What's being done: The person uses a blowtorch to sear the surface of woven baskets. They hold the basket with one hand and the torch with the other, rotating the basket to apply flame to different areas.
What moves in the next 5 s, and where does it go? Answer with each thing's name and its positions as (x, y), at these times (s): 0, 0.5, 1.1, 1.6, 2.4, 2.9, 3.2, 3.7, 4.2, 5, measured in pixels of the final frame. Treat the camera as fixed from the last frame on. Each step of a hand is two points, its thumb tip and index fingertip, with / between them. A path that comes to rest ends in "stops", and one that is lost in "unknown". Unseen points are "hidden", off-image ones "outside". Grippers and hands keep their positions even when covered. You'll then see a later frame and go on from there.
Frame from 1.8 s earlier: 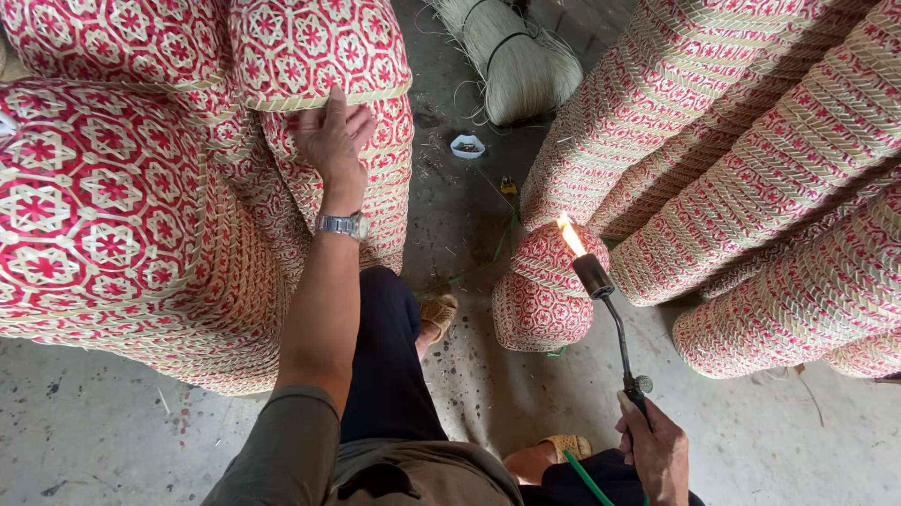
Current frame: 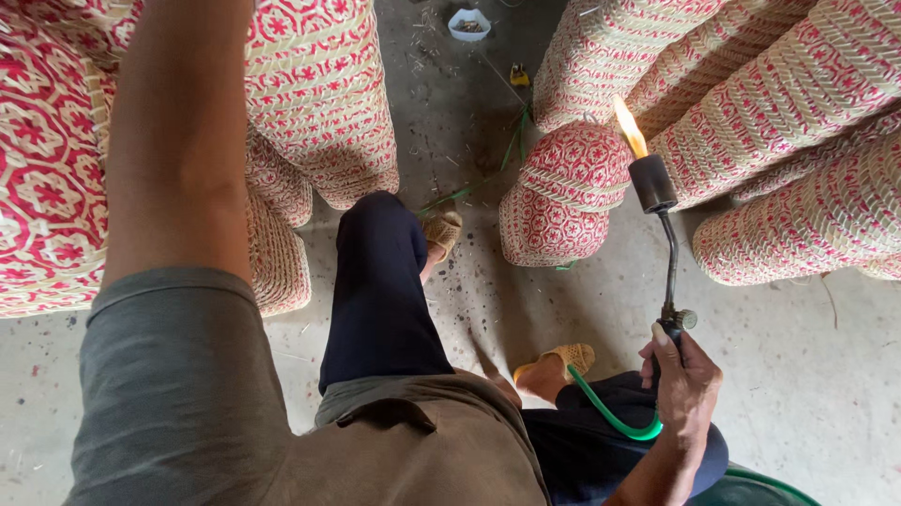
gas blowtorch: (672, 253) (697, 240) (707, 235) (720, 231) (735, 253) (682, 274) (652, 268) (636, 281) (644, 281) (690, 309)
red patterned woven basket: (577, 166) (577, 166) (577, 166) (581, 168) (593, 138) (521, 297) (523, 322) (535, 343) (547, 342) (548, 328)
red patterned woven basket: hidden hidden hidden hidden (632, 177) (575, 333) (576, 356) (578, 378) (585, 380) (619, 356)
right hand: (657, 329)/(646, 350) (674, 312)/(662, 330) (668, 293)/(660, 307) (680, 281)/(671, 295) (665, 293)/(661, 292) (613, 313)/(615, 297) (584, 321)/(582, 321) (580, 330)/(578, 336) (586, 334)/(586, 338) (602, 355)/(603, 348)

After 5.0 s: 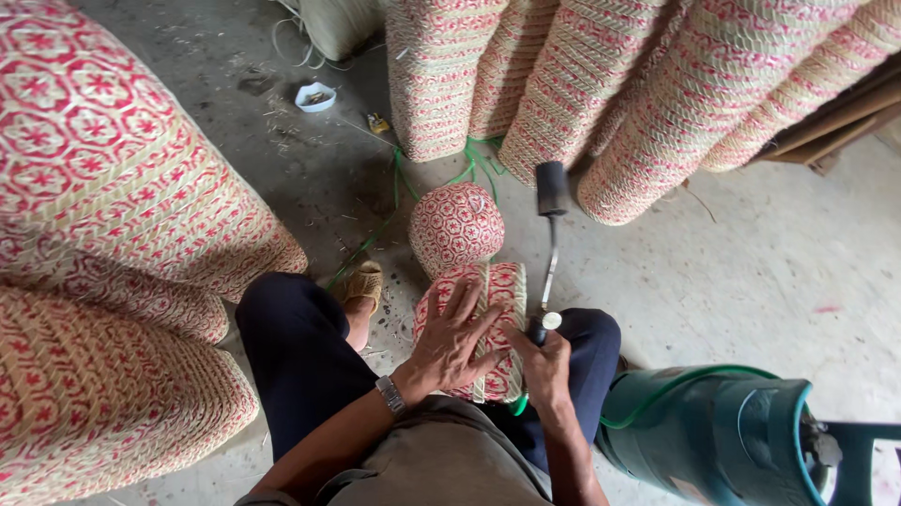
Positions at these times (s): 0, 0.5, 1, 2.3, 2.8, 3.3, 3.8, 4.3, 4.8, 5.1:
gas blowtorch: (553, 260) (547, 260) (544, 246) (526, 252) (551, 218) (560, 261) (505, 245) (445, 260) (460, 250) (469, 234)
red patterned woven basket: (455, 330) (456, 321) (456, 312) (425, 350) (410, 297) (392, 265) (331, 173) (318, 157) (330, 159) (336, 163)
red patterned woven basket: (504, 326) (495, 322) (492, 319) (474, 340) (512, 281) (471, 290) stops
left hand: (503, 358)/(499, 302) (479, 352)/(436, 285) (480, 334)/(439, 272) (416, 298)/(418, 302) (363, 317)/(365, 314) (373, 314)/(374, 301) (331, 248)/(323, 231) (325, 228)/(321, 215) (330, 237)/(325, 223) (331, 240)/(328, 224)
right hand: (509, 331)/(508, 324) (500, 335)/(498, 332) (502, 322)/(502, 327) (498, 332)/(506, 326) (525, 285)/(535, 294) (520, 312)/(526, 319) (510, 302)/(517, 305) (480, 308)/(492, 301) (489, 296)/(500, 281) (498, 285)/(505, 274)

